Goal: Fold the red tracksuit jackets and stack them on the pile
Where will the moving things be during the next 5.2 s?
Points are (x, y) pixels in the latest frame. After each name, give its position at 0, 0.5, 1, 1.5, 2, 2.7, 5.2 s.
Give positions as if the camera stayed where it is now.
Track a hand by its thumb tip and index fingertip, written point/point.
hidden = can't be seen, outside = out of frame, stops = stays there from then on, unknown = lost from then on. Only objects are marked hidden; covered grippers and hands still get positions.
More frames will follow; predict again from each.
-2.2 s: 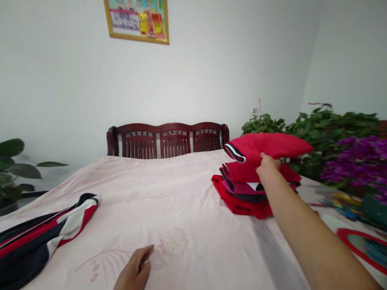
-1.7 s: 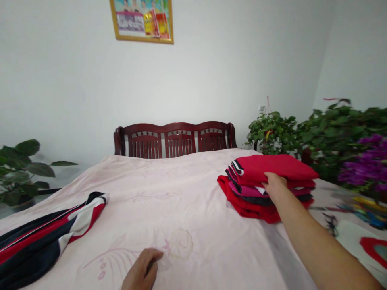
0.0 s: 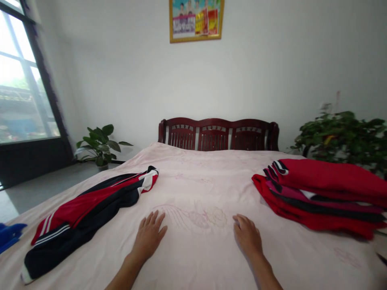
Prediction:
red tracksuit jacket with navy sleeves: (90, 209) (90, 209) (90, 209) (90, 209) (90, 209) (90, 209) (181, 218)
left hand: (163, 226)/(164, 214) (162, 226)/(164, 214) (162, 225)/(163, 214) (162, 225)/(163, 215) (161, 225)/(164, 214) (156, 220)/(157, 207) (180, 199)/(180, 195)
right hand: (238, 223)/(234, 217) (239, 223)/(234, 218) (239, 223)/(234, 219) (239, 224)/(234, 220) (239, 224)/(234, 219) (238, 223)/(234, 219) (201, 232)/(200, 214)

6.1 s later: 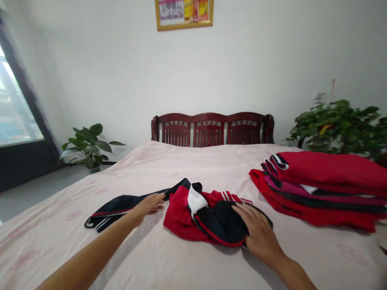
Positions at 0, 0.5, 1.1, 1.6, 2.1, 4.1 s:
red tracksuit jacket with navy sleeves: (197, 214) (206, 222) (193, 221) (195, 223) (175, 219) (194, 227)
left hand: (166, 194)/(166, 198) (188, 211)/(190, 200) (160, 216)/(164, 212) (173, 226)/(180, 218) (204, 286)/(217, 259) (133, 218)/(133, 218)
right hand: (251, 234)/(233, 210) (219, 281)/(204, 268) (199, 266)/(197, 227) (250, 228)/(246, 228) (196, 177)/(186, 185) (258, 207)/(252, 200)

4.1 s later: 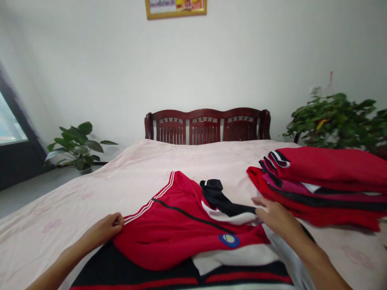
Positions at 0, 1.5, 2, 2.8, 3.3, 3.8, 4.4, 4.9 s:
red tracksuit jacket with navy sleeves: (187, 234) (177, 211) (172, 210) (177, 222) (177, 227) (180, 226) (183, 230) (180, 229)
left hand: (121, 226)/(121, 226) (131, 180)/(130, 177) (131, 210)/(130, 207) (103, 239)/(96, 228) outside/(106, 276) (124, 246)/(130, 240) (122, 244)/(125, 250) (124, 286)/(139, 255)
right hand: (258, 208)/(250, 200) (224, 157)/(221, 150) unknown

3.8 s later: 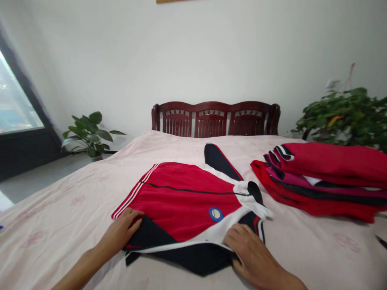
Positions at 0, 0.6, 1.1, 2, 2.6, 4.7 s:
red tracksuit jacket with navy sleeves: (187, 206) (190, 210) (187, 209) (194, 200) (192, 208) (193, 201)
left hand: (140, 218)/(144, 215) (138, 216)/(141, 222) (141, 247)/(153, 226) unknown
right hand: (240, 260)/(225, 250) (243, 266)/(233, 262) (230, 283)/(217, 269) (220, 213)/(216, 215) (218, 234)/(212, 229) (255, 233)/(241, 225)

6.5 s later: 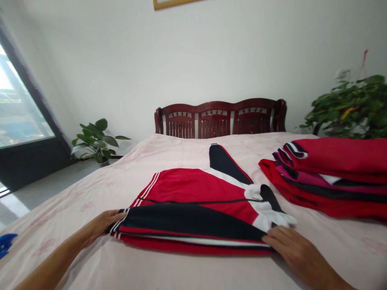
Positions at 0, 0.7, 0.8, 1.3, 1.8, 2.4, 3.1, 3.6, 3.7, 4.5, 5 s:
left hand: (130, 216)/(127, 219) (176, 215)/(177, 201) (174, 215)/(176, 201) (174, 211)/(175, 199) (167, 201)/(166, 199) (177, 190)/(178, 184) (169, 177)/(170, 172) (155, 195)/(160, 195) (166, 192)/(166, 192) (191, 203)/(195, 198) (180, 183)/(178, 197)
right hand: (277, 245)/(260, 242) (221, 227)/(218, 210) (232, 223)/(231, 207) (243, 217)/(242, 204) (244, 218)/(244, 204) (228, 188)/(228, 182) (233, 170)/(239, 172) (245, 183)/(246, 184) (240, 178)/(242, 181) (209, 176)/(213, 174) (218, 194)/(207, 189)

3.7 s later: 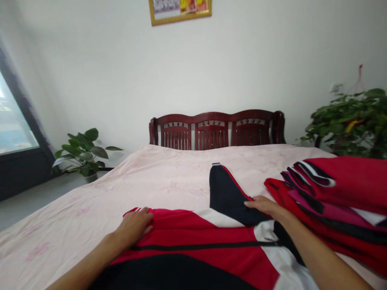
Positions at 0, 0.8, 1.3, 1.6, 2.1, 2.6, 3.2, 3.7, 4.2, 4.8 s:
red tracksuit jacket with navy sleeves: (198, 250) (199, 252) (192, 256) (196, 261) (197, 263) (196, 264) (195, 264) (192, 270) (193, 276) (198, 272)
left hand: (151, 226)/(152, 226) (183, 245)/(189, 236) (168, 215)/(166, 234) (196, 214)/(193, 219) (186, 208)/(185, 201) (176, 210)/(184, 212) (141, 214)/(141, 214) (130, 212)/(127, 215) (123, 226)/(122, 215) (146, 241)/(151, 227)
right hand: (246, 204)/(248, 208) (207, 200)/(212, 197) (220, 236)/(205, 225) (240, 213)/(235, 204) (240, 213)/(242, 217) (242, 210)/(244, 215) (241, 213)/(243, 213) (238, 264)/(227, 262) (241, 260)/(232, 261) (241, 229)/(246, 215)

